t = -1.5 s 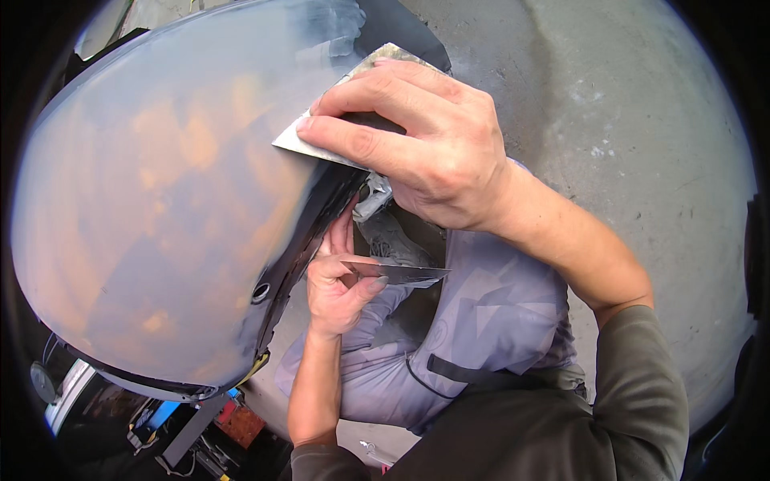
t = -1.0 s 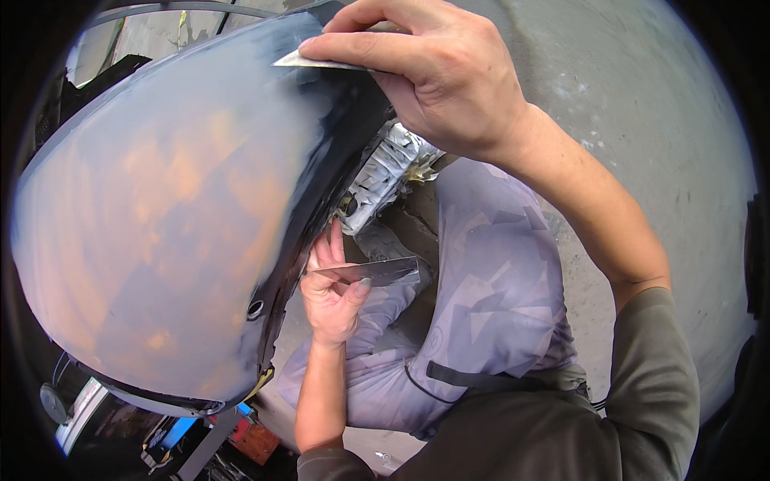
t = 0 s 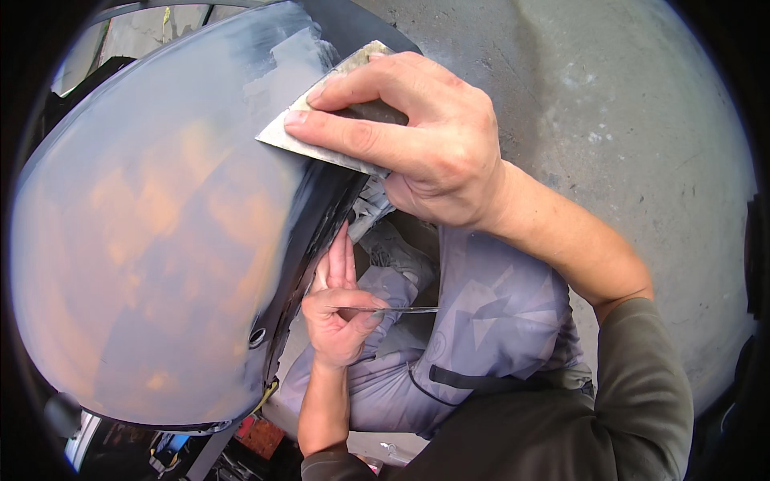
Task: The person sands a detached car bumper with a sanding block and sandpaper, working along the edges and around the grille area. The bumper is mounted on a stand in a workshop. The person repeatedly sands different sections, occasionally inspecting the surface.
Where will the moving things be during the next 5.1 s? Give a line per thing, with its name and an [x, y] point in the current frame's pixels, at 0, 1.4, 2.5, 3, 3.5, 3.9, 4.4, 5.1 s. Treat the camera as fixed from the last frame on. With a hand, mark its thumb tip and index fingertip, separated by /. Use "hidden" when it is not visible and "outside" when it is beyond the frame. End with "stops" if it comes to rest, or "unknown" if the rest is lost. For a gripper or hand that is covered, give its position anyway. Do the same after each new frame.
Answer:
pale filler-crusted spreader: [343, 111] [348, 82] [381, 113] outside [386, 52] [370, 45] [407, 12] [379, 30]
dark rectangular metal putty blade: [387, 310] [386, 298] [391, 302] [390, 295] [394, 294] [399, 300] [393, 295] [391, 296]
right hand: [355, 146]/[299, 129] [365, 78]/[308, 77] [393, 147]/[355, 126] [398, 14]/outside [414, 63]/[371, 46] [392, 54]/[359, 29] [431, 28]/[397, 11] [408, 44]/[373, 26]

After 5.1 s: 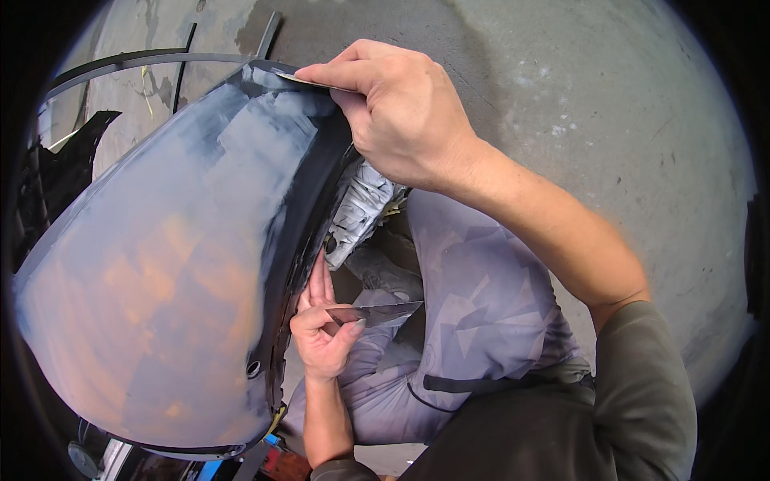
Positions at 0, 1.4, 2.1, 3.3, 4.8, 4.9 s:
pale filler-crusted spreader: [319, 82] [486, 257] [571, 275] [337, 220] [276, 214] [266, 245]
dark rectangular metal putty blade: [373, 314] [390, 345] [403, 217] [343, 331] [333, 360] [335, 362]
left hand: [362, 325]/[358, 316] [376, 351]/[377, 315] [426, 263]/[370, 218] [341, 333]/[332, 324] [327, 367]/[324, 356] [330, 367]/[327, 358]
right hand: [346, 89]/[313, 79] [512, 302]/[467, 306] [578, 288]/[567, 289] [346, 243]/[343, 210] [276, 234]/[270, 206] [269, 264]/[261, 237]

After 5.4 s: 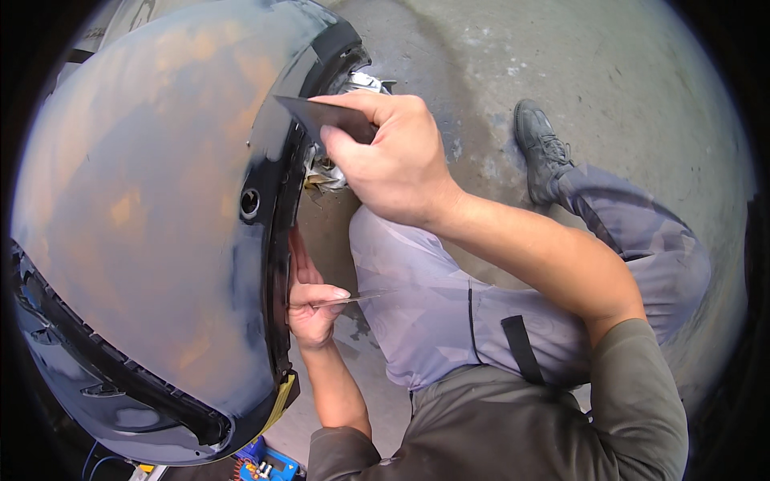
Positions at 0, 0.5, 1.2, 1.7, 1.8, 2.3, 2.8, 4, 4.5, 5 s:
pale filler-crusted spreader: [325, 119] [333, 60] [309, 149] [332, 49] [329, 54] [280, 160] [360, 60] [316, 71] [286, 119] [372, 190]
dark rectangular metal putty blade: [355, 298] [367, 303] [353, 309] [366, 305] [366, 306] [365, 308] [362, 303] [364, 305] [361, 304] [397, 255]
left hand: [347, 305]/[342, 297] [351, 311]/[347, 302] [346, 314]/[342, 306] [355, 313]/[347, 303] [355, 313]/[349, 303] [355, 313]/[349, 306] [349, 314]/[345, 300] [354, 312]/[348, 305] [355, 315]/[352, 303] [377, 264]/[389, 237]
right hand: [331, 131]/[306, 119] [335, 69]/[323, 63] [314, 145]/[295, 138] [335, 62]/[324, 56] [332, 65]/[319, 60] [296, 162]/[277, 145] [360, 67]/[342, 55] [330, 80]/[306, 71] [313, 119]/[283, 100] [438, 200]/[366, 188]

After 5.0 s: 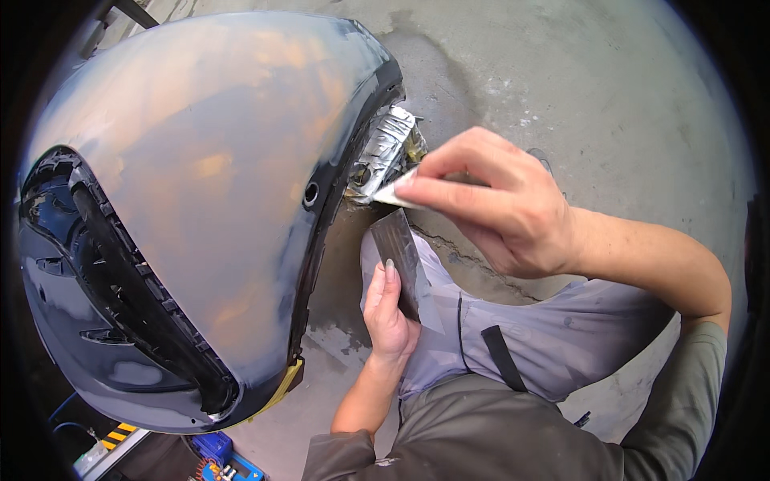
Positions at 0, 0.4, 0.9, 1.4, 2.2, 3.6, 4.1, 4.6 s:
pale filler-crusted spreader: [409, 195] [486, 193] [313, 200] [338, 134] [503, 252] [518, 279] [407, 153] [335, 152]
dark rectangular metal putty blade: [404, 265] [385, 306] [384, 330] [386, 325] [437, 253] [372, 278] [387, 293] [361, 313]
left hand: [387, 270]/[399, 248] [368, 297]/[382, 280] [358, 328]/[367, 309] [365, 329]/[368, 297] [439, 285]/[396, 238] [369, 308]/[330, 256] [382, 304]/[380, 284] [358, 318]/[357, 317]
right hand: [451, 209]/[407, 192] [487, 234]/[452, 220] [338, 208]/[317, 189] [359, 150]/[340, 129] [511, 313]/[472, 284] [525, 327]/[495, 319] [444, 177]/[405, 174] [348, 219]/[312, 204]

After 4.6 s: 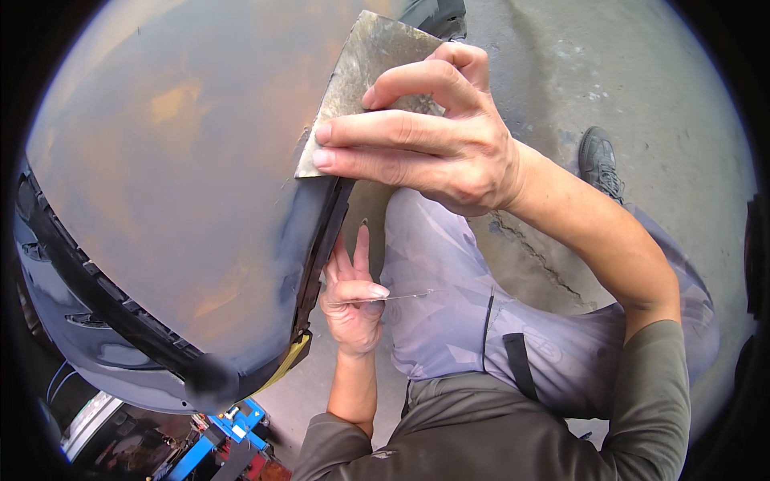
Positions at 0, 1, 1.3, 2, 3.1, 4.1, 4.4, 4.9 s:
pale filler-crusted spreader: [373, 90] [378, 82] [400, 53] [367, 64] [393, 51] outside [578, 58] [631, 354]
dark rectangular metal putty blade: [385, 297] [392, 308] [381, 303] [390, 303] [396, 307] [412, 290] [466, 284] [510, 340]
left hand: [381, 304]/[379, 299] [383, 316]/[382, 304] [376, 318]/[378, 300] [385, 317]/[384, 302] [384, 317]/[382, 306] [397, 312]/[396, 287] [440, 292]/[458, 272] [465, 366]/[492, 297]
right hand: [382, 183]/[334, 160] [383, 173]/[328, 148] [410, 109]/[369, 85] [392, 123]/[352, 100] [406, 126]/[368, 97] [452, 10]/outside [626, 96]/[571, 42] [582, 398]/[558, 398]

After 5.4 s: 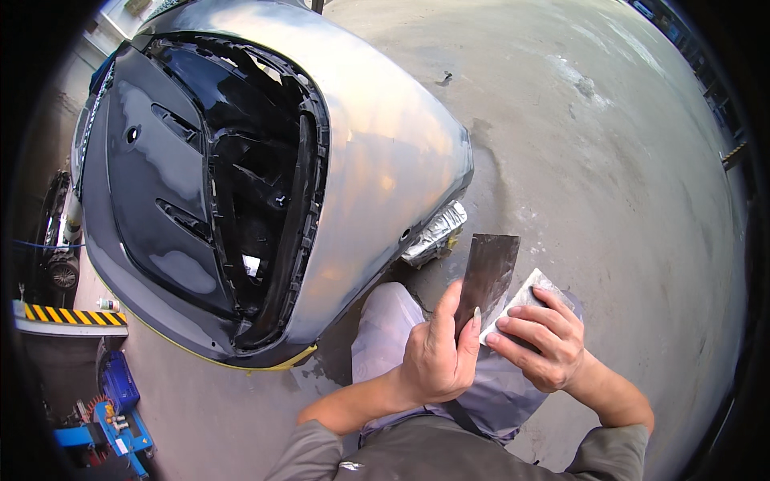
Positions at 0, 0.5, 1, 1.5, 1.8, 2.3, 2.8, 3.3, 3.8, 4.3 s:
pale filler-crusted spreader: [525, 308] [535, 243] [548, 143] [542, 163] [528, 147] [494, 182] [522, 214] [506, 154] [474, 157] [496, 204]
dark rectangular metal putty blade: [486, 284] [487, 211] [529, 190] [519, 178] [446, 171] [443, 162] [443, 174] [407, 188] [367, 175] [393, 226]
left hand: [476, 320]/[460, 273] [485, 231]/[461, 199] [530, 218]/[500, 183] [509, 207]/[469, 168] [465, 206]/[406, 172] [461, 202]/[416, 167] [454, 205]/[412, 170] [427, 229]/[344, 180] [409, 221]/[320, 189] [394, 266]/[368, 237]
right hand: [509, 355]/[490, 338] [537, 280]/[534, 289] [552, 136]/[529, 108] [542, 171]/[501, 122] [527, 159]/[522, 142] [521, 222]/[491, 212] [541, 250]/[535, 265] [528, 188]/[501, 173] [500, 213]/[474, 203] [503, 200]/[465, 173]

